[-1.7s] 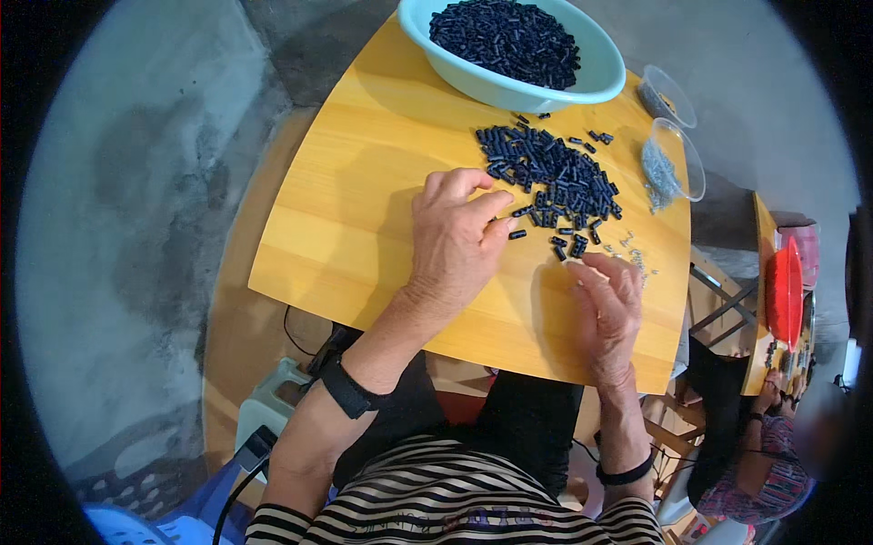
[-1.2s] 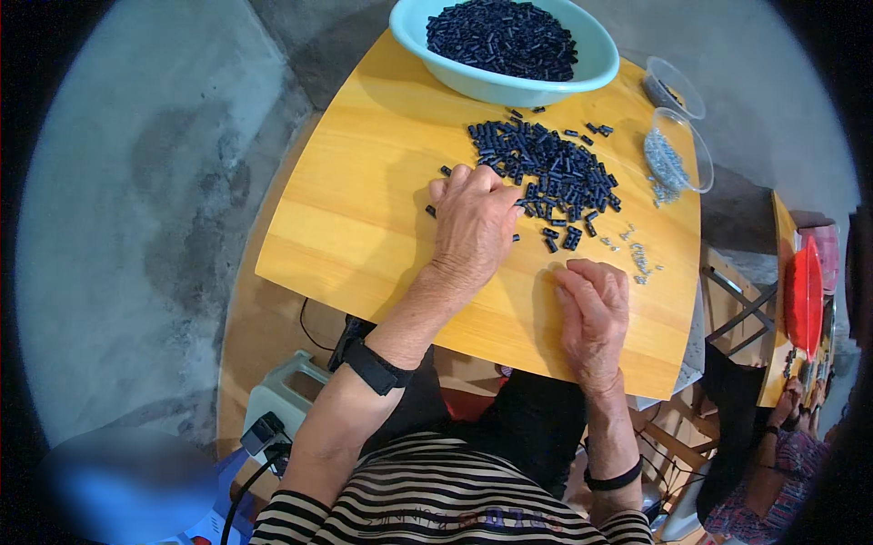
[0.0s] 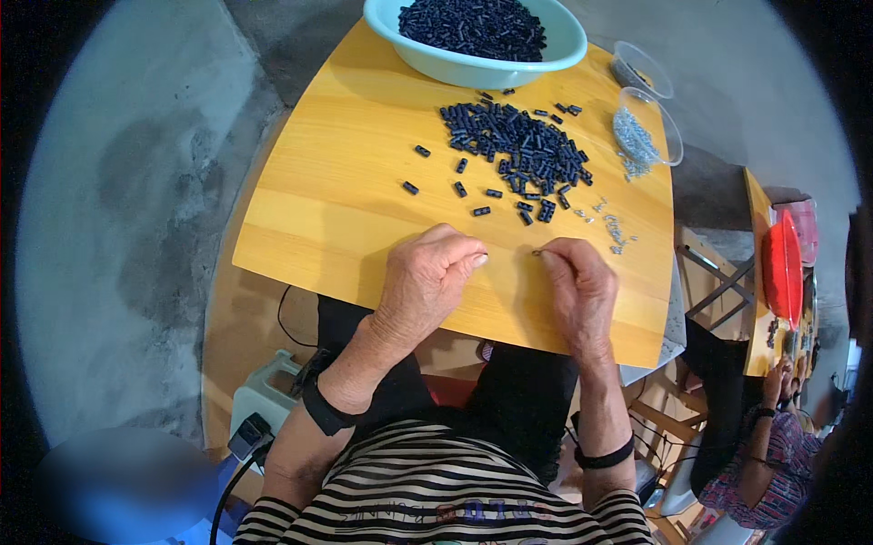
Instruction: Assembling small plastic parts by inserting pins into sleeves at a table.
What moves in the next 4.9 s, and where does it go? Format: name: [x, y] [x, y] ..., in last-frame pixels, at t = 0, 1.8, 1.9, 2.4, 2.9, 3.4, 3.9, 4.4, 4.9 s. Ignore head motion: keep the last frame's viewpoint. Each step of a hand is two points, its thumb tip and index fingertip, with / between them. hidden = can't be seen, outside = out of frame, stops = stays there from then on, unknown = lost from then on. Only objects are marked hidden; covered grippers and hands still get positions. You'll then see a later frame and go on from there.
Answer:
dark plastic sleeve: [484, 256] [496, 297] [498, 298] [506, 318] [502, 316] [508, 304] [505, 308] stops
small gray pin: [536, 252] [537, 295] [537, 296] [509, 316] [510, 310] [511, 303] [507, 306] stops
left hand: [478, 258]/[476, 251] [486, 297]/[497, 290] [487, 300]/[497, 293] [495, 318]/[504, 312] [495, 315]/[503, 313] [497, 304]/[506, 306] [505, 319]/[512, 320] [498, 315]/[502, 307] [493, 314]/[499, 305]
right hand: [546, 257]/[549, 253] [548, 295]/[543, 289] [546, 296]/[540, 290] [511, 321]/[514, 310] [522, 318]/[511, 307] [524, 317]/[514, 299] [517, 316]/[516, 309] [546, 274]/[544, 265] [553, 249]/[555, 248]

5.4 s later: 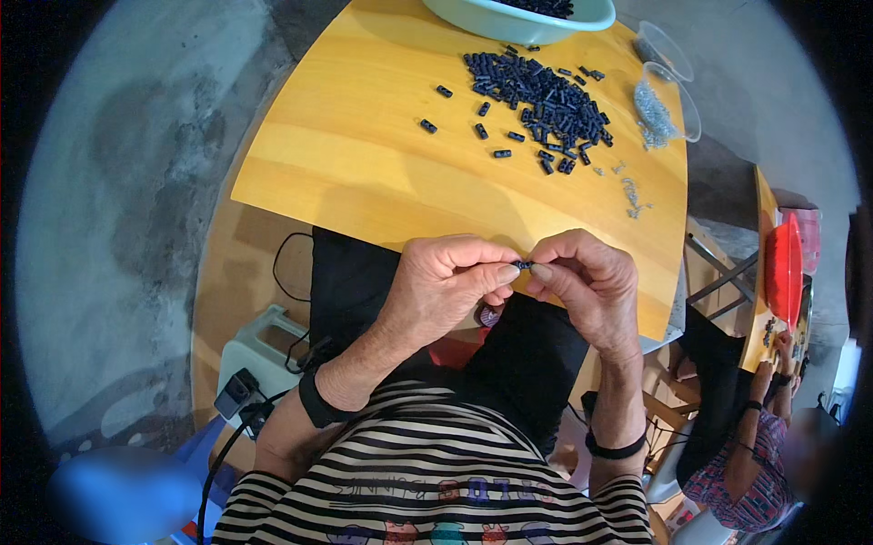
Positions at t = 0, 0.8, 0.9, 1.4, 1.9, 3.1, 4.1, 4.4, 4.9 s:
dark plastic sleeve: [520, 266] [519, 276] [518, 277] [518, 284] hidden [518, 269] [522, 262] [523, 260] [532, 271]
left hand: [511, 271]/[516, 262] [509, 279]/[511, 283] [508, 280]/[510, 285] [511, 287]/[513, 291] [508, 290]/[511, 293] [505, 271]/[512, 267] [505, 266]/[512, 266] [512, 265]/[514, 266] [525, 272]/[531, 272]
right hand: [536, 267]/[537, 261] [540, 297]/[523, 278] [541, 298]/[525, 276] [549, 294]/[532, 278] [540, 302]/[520, 285] [527, 260]/[520, 221] [507, 261]/[510, 232] [537, 241]/[520, 220] [540, 258]/[515, 227]

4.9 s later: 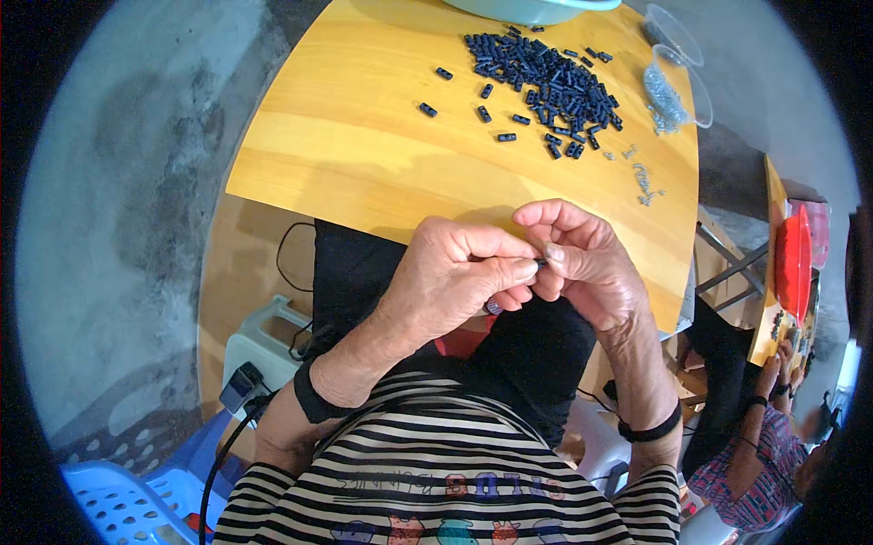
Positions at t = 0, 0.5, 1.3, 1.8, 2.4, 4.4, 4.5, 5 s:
dark plastic sleeve: [540, 262] [552, 253] hidden hidden [550, 225] hidden hidden [534, 217]
left hand: [533, 263]/[540, 263] [549, 264]/[555, 254] [548, 232]/[542, 222] [546, 232]/[531, 226] [542, 232]/[536, 224] [534, 230]/[537, 217] [528, 228]/[534, 210] [534, 228]/[532, 218]
right hand: [549, 248]/[522, 215] [564, 238]/[539, 205] [545, 224]/[543, 195] [544, 225]/[538, 190] [567, 187]/[559, 168] [538, 126]/[502, 115] [511, 141]/[491, 118] [522, 231]/[535, 179]

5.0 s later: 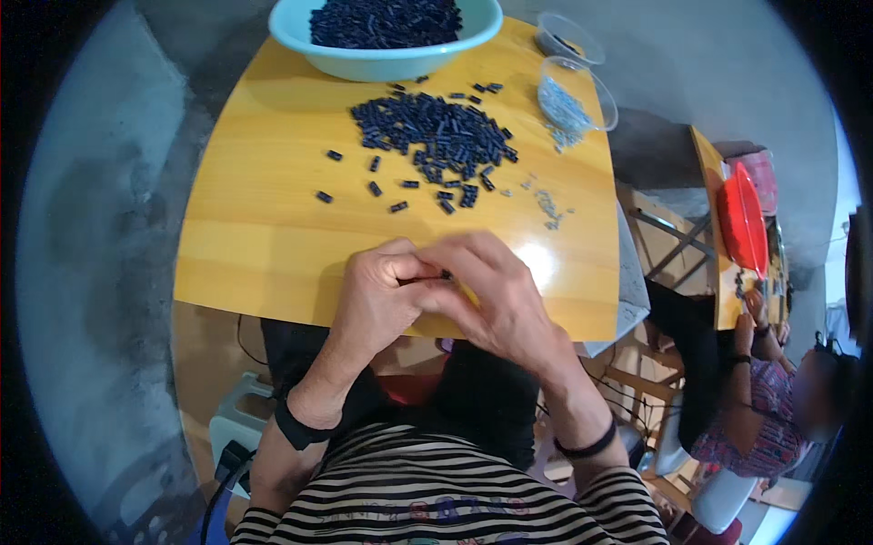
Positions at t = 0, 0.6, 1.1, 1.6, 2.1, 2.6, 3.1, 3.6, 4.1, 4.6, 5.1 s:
dark plastic sleeve: [325, 198] [325, 198] hidden hidden hidden [420, 270] [424, 301] [409, 308] [401, 307] [402, 314] [405, 314]
small gray pin: hidden hidden hidden hidden hidden [502, 242] [460, 286] [440, 301] [437, 301] [430, 306] [430, 306]
left hand: [446, 285]/[442, 276] [522, 320]/[520, 307] [324, 189]/[323, 170] [336, 208]/[334, 198] [344, 223]/[343, 216] [420, 281]/[428, 266] [427, 309]/[435, 283] [411, 316]/[418, 295] [397, 310]/[405, 289] [398, 313]/[408, 297] [401, 316]/[406, 299]
right hand: [429, 296]/[430, 246] [606, 292]/[600, 279] [642, 265]/[651, 249] [548, 235]/[549, 226] [527, 192]/[526, 189] [512, 236]/[502, 232] [467, 279]/[448, 273] [449, 291]/[431, 288] [447, 294]/[433, 294] stops

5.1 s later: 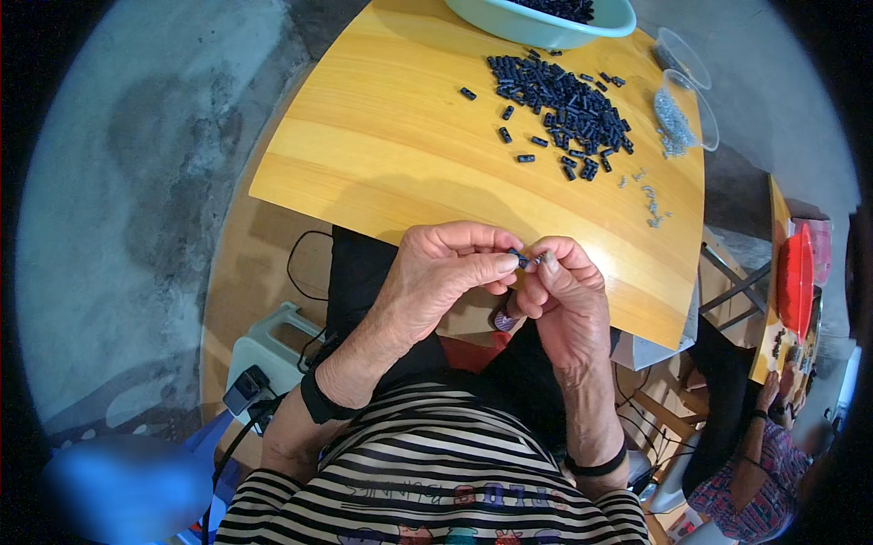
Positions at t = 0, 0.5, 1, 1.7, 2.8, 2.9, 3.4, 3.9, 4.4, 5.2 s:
dark plastic sleeve: [518, 258] [521, 259] [531, 268] [533, 270] [553, 264] [553, 264] [553, 277] [550, 282] [543, 291] [539, 278]
small gray pin: [537, 259] [540, 260] [543, 263] [541, 269] [559, 265] [559, 265] [558, 277] hidden hidden hidden
left hand: [508, 261]/[512, 247] [505, 262]/[511, 246] [521, 275]/[523, 260] [525, 276]/[528, 266] [541, 271]/[548, 256] [540, 271]/[547, 256] [542, 280]/[543, 267] [543, 285]/[544, 276] [536, 295]/[540, 282] [535, 284]/[535, 278]
right hand: [552, 254]/[539, 250] [553, 256]/[542, 250] [555, 259]/[544, 251] [543, 271]/[545, 264] [575, 274]/[570, 251] [578, 272]/[571, 250] [565, 279]/[562, 273] [558, 280]/[558, 277] [554, 293]/[553, 293] [587, 273]/[586, 257]

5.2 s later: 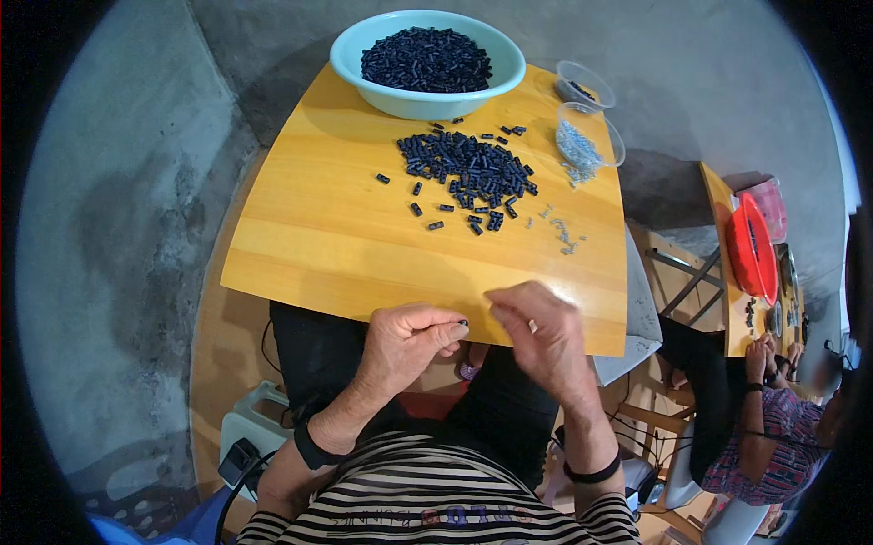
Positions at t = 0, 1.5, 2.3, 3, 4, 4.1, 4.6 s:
dark plastic sleeve: [462, 323] [372, 230] [453, 279] [451, 279] [450, 277] [451, 277] [443, 283]
dark plastic sleeve piece: [495, 221] [495, 221] [510, 232] [511, 236] [518, 247] [523, 247] [516, 256]
left hand: [459, 328]/[460, 324] [373, 243]/[373, 233] [450, 284]/[448, 277] [449, 285]/[447, 279] [446, 282]/[445, 274] [446, 281]/[444, 273] [439, 287]/[438, 278]
right hand: [501, 310]/[497, 296] [504, 204]/[504, 200] [525, 252]/[526, 241] [517, 243]/[521, 240] [524, 255]/[520, 241] [527, 252]/[520, 240] [520, 262]/[515, 252]

